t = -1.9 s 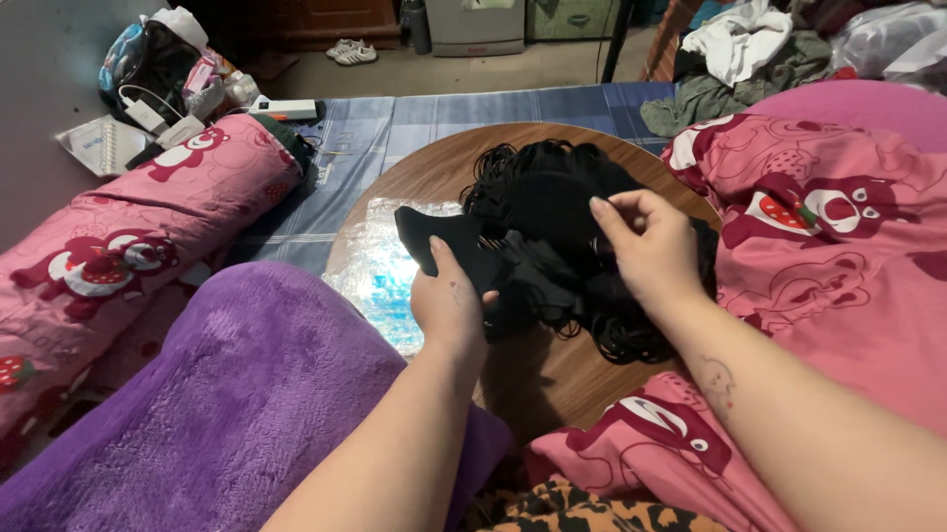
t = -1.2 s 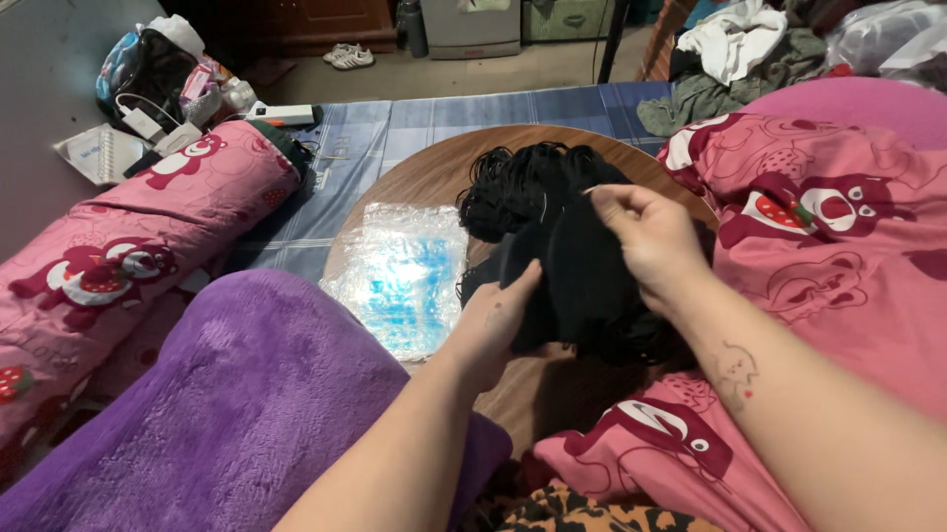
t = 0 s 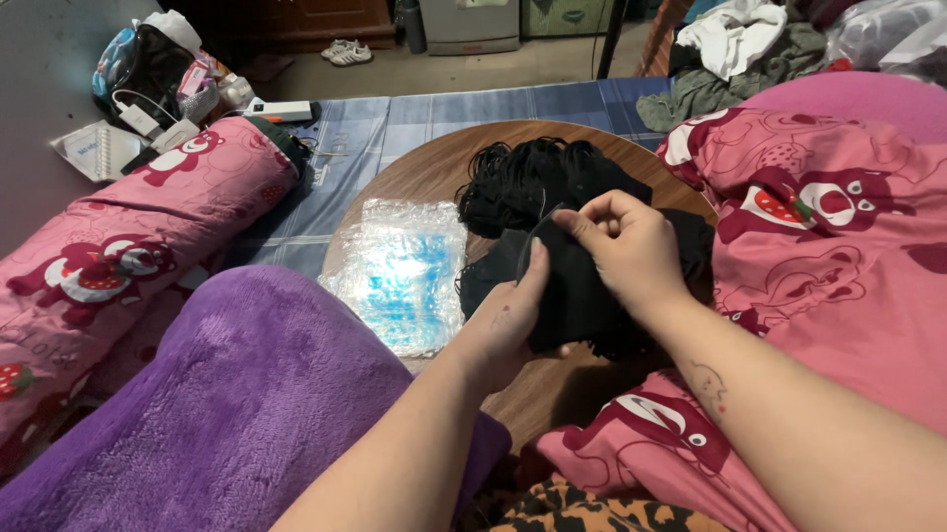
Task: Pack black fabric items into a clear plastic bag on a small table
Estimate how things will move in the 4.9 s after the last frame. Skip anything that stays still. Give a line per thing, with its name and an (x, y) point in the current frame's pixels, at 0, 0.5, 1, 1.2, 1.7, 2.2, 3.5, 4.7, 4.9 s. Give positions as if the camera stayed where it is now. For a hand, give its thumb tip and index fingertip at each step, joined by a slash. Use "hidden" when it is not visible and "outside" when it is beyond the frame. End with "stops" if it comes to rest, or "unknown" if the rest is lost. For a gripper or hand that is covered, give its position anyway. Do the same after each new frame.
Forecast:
stack of black fabric masks: (570, 288) (565, 294) (546, 290) (545, 289) (509, 268) (498, 267) (486, 266) (499, 268) (505, 268)
black fabric mask: hidden hidden hidden hidden hidden (614, 297) (621, 289) (533, 217) (547, 198)
left hand: (553, 232)/(565, 289) (579, 260)/(578, 306) (560, 271)/(551, 309) (549, 267)/(549, 306) (470, 234)/(486, 266) (454, 237)/(473, 266) (453, 241)/(470, 268) (474, 212)/(483, 249) (478, 223)/(485, 261)
right hand: (560, 210)/(577, 221) (559, 208)/(547, 200) (529, 235)/(512, 226) (530, 241)/(526, 207) (561, 257)/(564, 242) (628, 273)/(619, 254) (587, 250)/(588, 247) (584, 221)/(562, 208) (587, 199)/(605, 176)

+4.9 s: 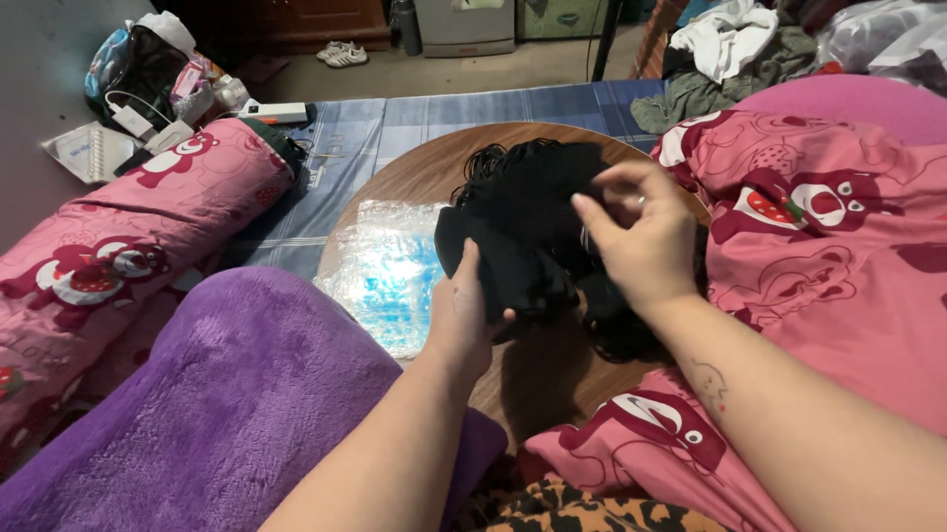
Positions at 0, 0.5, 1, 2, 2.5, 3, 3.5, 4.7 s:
stack of black fabric masks: (503, 269) (507, 250) (502, 254) (527, 261) (540, 287) (547, 288) (549, 276) (474, 263)
left hand: (476, 224)/(483, 262) (431, 216)/(503, 237) (461, 203)/(504, 227) (530, 234)/(533, 264) (554, 301)/(549, 315) (555, 310)/(550, 314) (552, 290)/(543, 289) (445, 227)/(460, 259)
right hand: (584, 200)/(602, 178) (540, 244)/(514, 248) (531, 260)/(508, 266) (551, 224)/(538, 201) (526, 246)/(521, 240) (543, 238)/(535, 247) (548, 200)/(535, 228) (555, 298)/(572, 276)

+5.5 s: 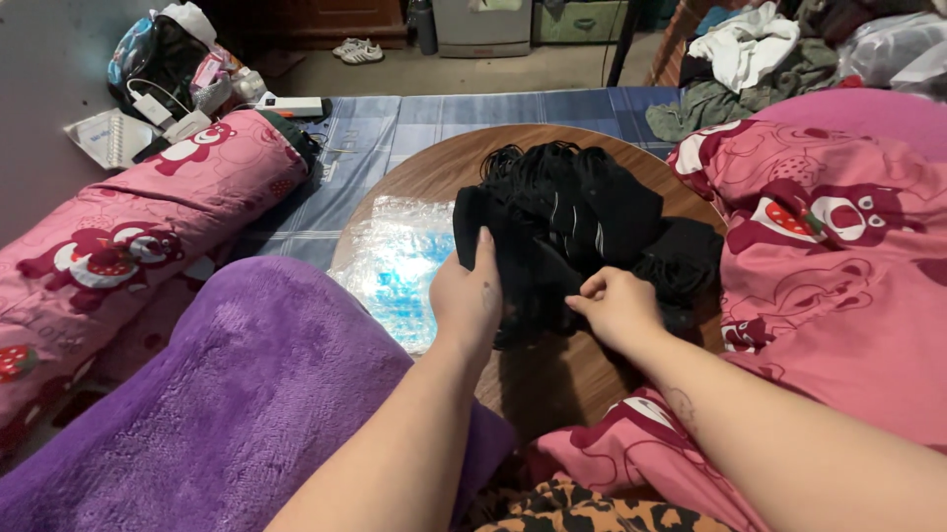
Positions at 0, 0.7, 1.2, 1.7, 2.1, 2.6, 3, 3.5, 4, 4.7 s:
stack of black fabric masks: (503, 263) (503, 261) (484, 257) (520, 266) (543, 288) (562, 292) (577, 290) (578, 288) (572, 294) (555, 296)
black fabric mask: (553, 281) (551, 276) (591, 240) (620, 261) (591, 273) (583, 279) hidden hidden hidden hidden
left hand: (478, 229)/(491, 264) (474, 227)/(491, 262) (459, 226)/(479, 261) (506, 232)/(508, 268) (573, 258)/(567, 295) (541, 222)/(570, 284) (554, 223)/(566, 284) (557, 234)/(564, 292) (585, 255)/(576, 301) (572, 290)/(556, 315)
right hand: (572, 303)/(585, 294) (571, 283)/(578, 270) (633, 191)/(635, 200) (642, 170)/(629, 196) (596, 190)/(591, 211) (584, 204)/(587, 223) (581, 208)/(584, 226) (569, 210)/(589, 215) (562, 224)/(547, 205) (546, 238)/(538, 236)

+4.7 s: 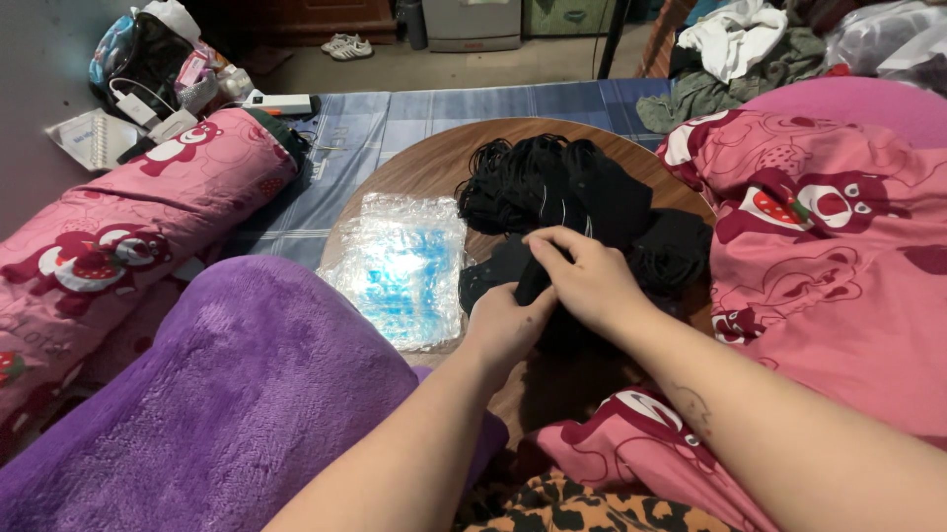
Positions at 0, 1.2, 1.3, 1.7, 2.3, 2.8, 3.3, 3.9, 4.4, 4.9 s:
stack of black fabric masks: (545, 293) (514, 263) (517, 262) (540, 276) (543, 278) (533, 294) (543, 288) stops
left hand: (562, 287)/(547, 312) (488, 210)/(496, 253) (514, 219)/(504, 258) (545, 240)/(539, 280) (540, 239)/(531, 280) (547, 262)/(525, 298) (486, 259)/(449, 296) (458, 335)/(430, 334) (450, 295)/(432, 319) (450, 311)/(422, 315)
right hand: (534, 235)/(526, 233) (561, 261)/(577, 231) (553, 250)/(581, 201) (536, 283)/(549, 292) (530, 295)/(558, 312) (523, 300)/(537, 258) (543, 270)/(549, 276) (542, 278)/(545, 282) (538, 287)/(543, 293) (536, 289)/(543, 292)

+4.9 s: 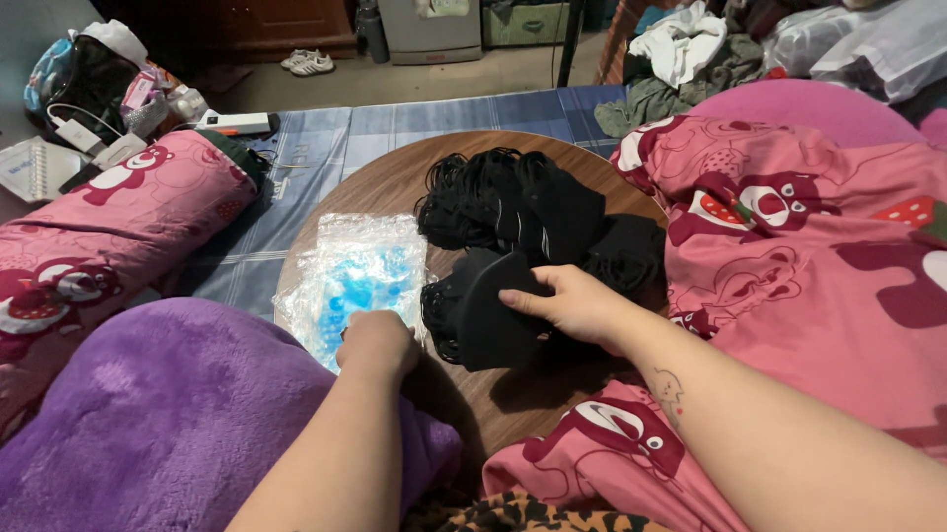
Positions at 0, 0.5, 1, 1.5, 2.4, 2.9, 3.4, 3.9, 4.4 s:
stack of black fabric masks: (500, 310) (503, 311) (507, 300) (503, 302) (476, 319) (491, 324) (483, 319) (486, 293) (507, 288)
clear plastic bag: (360, 299) (359, 299) (365, 298) (369, 300) (374, 311) (378, 314) (379, 319) (395, 304) (392, 304)
left hand: (413, 330)/(386, 336) (407, 334)/(394, 333) (388, 262)/(378, 286) (393, 279)/(384, 283) (453, 306)/(446, 305) (450, 316)/(445, 306) (453, 320)/(450, 302) (448, 308)/(449, 285) (467, 289)/(466, 266)
right hand: (492, 305)/(501, 307) (493, 301)/(503, 307) (498, 284)/(508, 291) (499, 284)/(508, 290) (478, 279)/(467, 300) (483, 286)/(476, 306) (476, 271)/(461, 298) (490, 238)/(475, 265) (508, 240)/(491, 263)

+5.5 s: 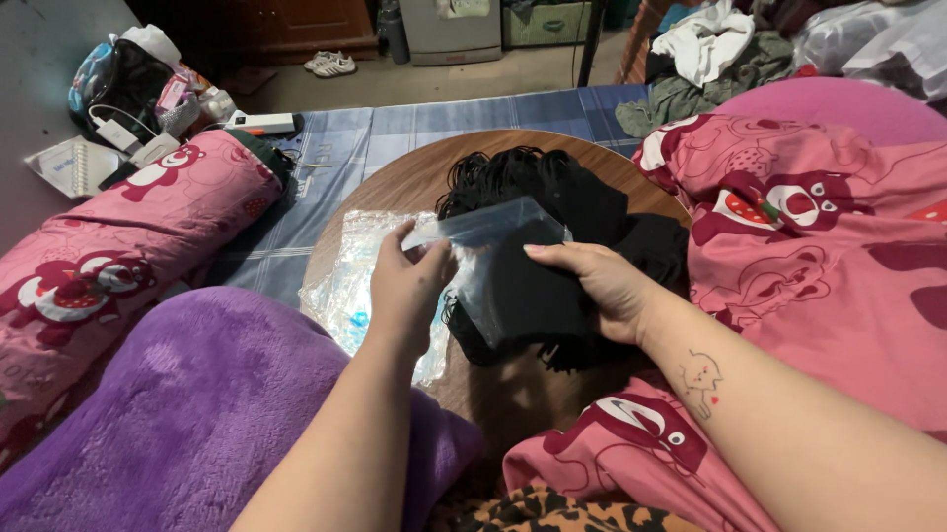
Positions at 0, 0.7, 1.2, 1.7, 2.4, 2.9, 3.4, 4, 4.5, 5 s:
stack of black fabric masks: (545, 290) (556, 288) (557, 291) (556, 291) (549, 295) (561, 284) (568, 272) (537, 269) (528, 287) (526, 293)
clear plastic bag: (488, 273) (501, 278) (496, 282) (476, 287) (470, 282) (479, 272) (495, 256) (404, 188) (504, 218) (508, 224)
left hand: (449, 239)/(414, 229) (456, 249)/(464, 236) (437, 252)/(449, 254) (406, 241)/(428, 250) (388, 257)/(406, 252) (428, 228)/(450, 233) (429, 229)/(454, 224) (398, 209)/(406, 198) (490, 242)/(500, 235) (486, 248)/(499, 245)
right hand: (522, 253)/(522, 257) (535, 252)/(535, 257) (537, 258)/(536, 260) (536, 256)/(535, 260) (533, 260)/(532, 264) (545, 252)/(543, 252) (563, 237)/(563, 241) (529, 251)/(534, 254) (520, 278)/(510, 240) (514, 288)/(502, 256)

